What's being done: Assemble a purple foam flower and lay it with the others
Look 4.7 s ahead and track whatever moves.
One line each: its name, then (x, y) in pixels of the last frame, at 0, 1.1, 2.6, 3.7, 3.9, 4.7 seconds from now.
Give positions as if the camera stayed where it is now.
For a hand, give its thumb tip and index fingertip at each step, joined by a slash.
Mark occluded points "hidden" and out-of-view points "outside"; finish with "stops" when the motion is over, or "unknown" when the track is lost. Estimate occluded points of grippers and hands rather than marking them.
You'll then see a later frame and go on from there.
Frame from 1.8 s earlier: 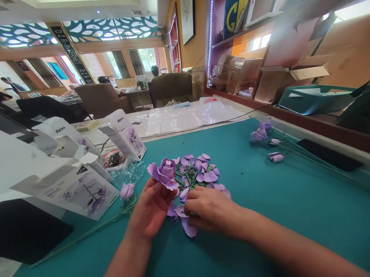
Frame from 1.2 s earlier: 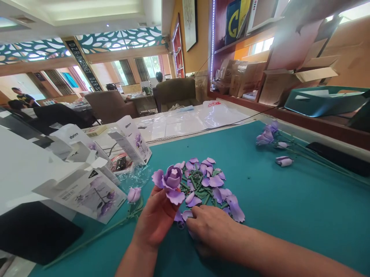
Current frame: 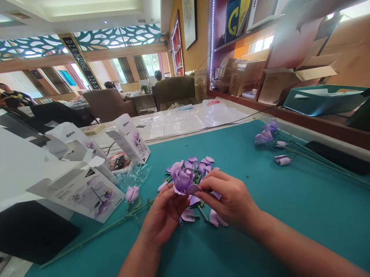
purple foam flower head: (183, 180) (188, 182) (177, 176) (168, 175) (169, 175) (176, 177)
left hand: (178, 188)/(178, 183) (184, 191)/(181, 186) (176, 188)/(174, 183) (168, 183)/(166, 184) (168, 184)/(168, 183) (176, 187)/(174, 185)
right hand: (198, 191)/(199, 194) (198, 189)/(200, 195) (207, 174)/(207, 179) (200, 195)/(199, 197) (200, 192)/(200, 195) (197, 191)/(193, 193)

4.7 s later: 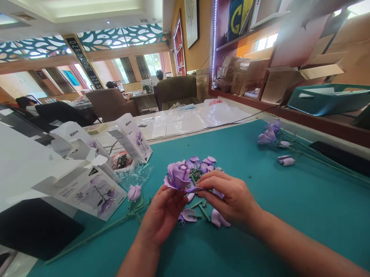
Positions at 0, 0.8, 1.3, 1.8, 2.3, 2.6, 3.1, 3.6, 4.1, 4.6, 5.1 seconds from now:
purple foam flower head: (179, 176) (183, 179) (182, 177) (185, 177) (185, 178) (185, 178) (163, 171) (163, 173) (170, 179) (173, 181) (172, 181)
purple foam petal: (189, 215) (189, 215) (189, 215) (189, 215) (189, 215) (189, 215) (189, 215) (191, 207) (193, 198) (195, 190) (198, 190)
left hand: (178, 186)/(176, 184) (180, 188)/(173, 182) (180, 187)/(172, 183) (183, 188)/(177, 184) (182, 190)/(176, 185) (183, 190)/(176, 186) (164, 181)/(160, 177) (164, 184)/(161, 181) (166, 183)/(169, 181) (169, 190)/(170, 174) (164, 192)/(169, 179)
right hand: (200, 191)/(195, 192) (199, 190)/(197, 192) (200, 190)/(197, 192) (202, 188)/(198, 193) (201, 188)/(199, 191) (201, 188)/(203, 193) (187, 211)/(183, 212) (175, 245)/(174, 225) (194, 196)/(189, 200) (195, 191)/(188, 181) (199, 189)/(200, 191)

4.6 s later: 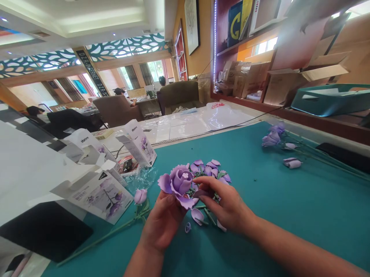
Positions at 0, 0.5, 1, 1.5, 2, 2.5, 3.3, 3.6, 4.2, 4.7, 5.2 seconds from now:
purple foam flower head: (179, 184) (178, 184) (180, 184) (186, 184) (189, 183) (189, 182) (193, 181) (194, 181) (195, 182) (195, 182) (192, 180)
left hand: (176, 193)/(175, 178) (171, 195)/(175, 182) (177, 192)/(178, 185) (185, 194)/(184, 183) (188, 194)/(187, 185) (190, 195)/(187, 186) (192, 194)/(188, 185) (192, 195)/(187, 186) (193, 193)/(188, 189) (191, 193)/(185, 188) (190, 192)/(182, 184)
right hand: (200, 194)/(193, 184) (205, 192)/(205, 194) (205, 195)/(203, 196) (205, 192)/(204, 195) (205, 190)/(203, 193) (205, 188)/(204, 194) (205, 191)/(204, 196) (205, 191)/(205, 196) (204, 193)/(205, 197) (204, 192)/(206, 197) (204, 193)/(206, 192)

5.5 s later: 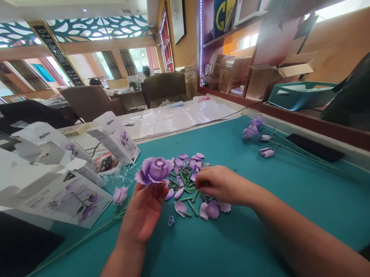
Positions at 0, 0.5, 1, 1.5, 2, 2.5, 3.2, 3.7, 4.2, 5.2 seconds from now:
purple foam flower head: (156, 171) (151, 171) (153, 173) (155, 173) (161, 174) (164, 175) (167, 175) (170, 175) stops
purple foam petal: (224, 205) (208, 193) (192, 180) (190, 174) (186, 188) (182, 196) (180, 189) (180, 189) (181, 189) (180, 186)
left hand: (155, 183)/(151, 175) (152, 186)/(150, 181) (151, 184)/(150, 183) (153, 184)/(150, 178) (159, 184)/(153, 183) (163, 184)/(158, 181) (166, 186)/(158, 182) (167, 185)/(161, 183) (170, 187)/(163, 185) (168, 188)/(163, 185)
right hand: (203, 188)/(200, 192) (214, 205)/(213, 210) (196, 174)/(185, 168) (193, 172)/(187, 171) (191, 190)/(191, 193) (189, 199)/(187, 202) (184, 189)/(184, 195) (184, 190)/(185, 195) (185, 188)/(185, 195) (185, 186)/(188, 192)

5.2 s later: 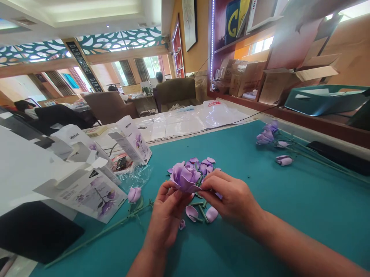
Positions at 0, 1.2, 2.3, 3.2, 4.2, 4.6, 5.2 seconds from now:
purple foam flower head: (186, 178) (164, 175) (161, 179) (173, 187) (173, 186) (175, 187) (177, 185)
purple foam petal: hidden (233, 207) (192, 181) (192, 188) (184, 196) stops
left hand: (183, 190)/(176, 186) (163, 186)/(162, 180) (155, 187)/(160, 183) (161, 193)/(165, 191) (167, 192)/(168, 179) (167, 192)/(169, 179) (169, 191)/(171, 181)
right hand: (200, 190)/(202, 196) (248, 217)/(241, 215) (198, 182)/(186, 183) (199, 186)/(198, 192) (188, 193)/(189, 201) (189, 194)/(189, 203) (194, 188)/(193, 203)

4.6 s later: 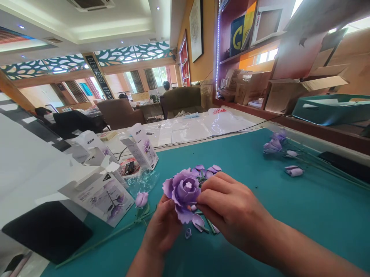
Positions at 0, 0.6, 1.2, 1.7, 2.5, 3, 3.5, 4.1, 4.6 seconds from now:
purple foam flower head: (184, 193) (186, 191) (186, 191) (183, 190) (178, 188) (193, 191) (202, 194) (206, 201) (207, 202)
right hand: (198, 200)/(198, 210) (203, 195)/(202, 210) (200, 198)/(203, 210) (210, 183)/(199, 179) (204, 192)/(199, 180) (199, 237)/(201, 168) (200, 207)/(200, 175) (206, 189)/(201, 178) (211, 185)/(204, 181)

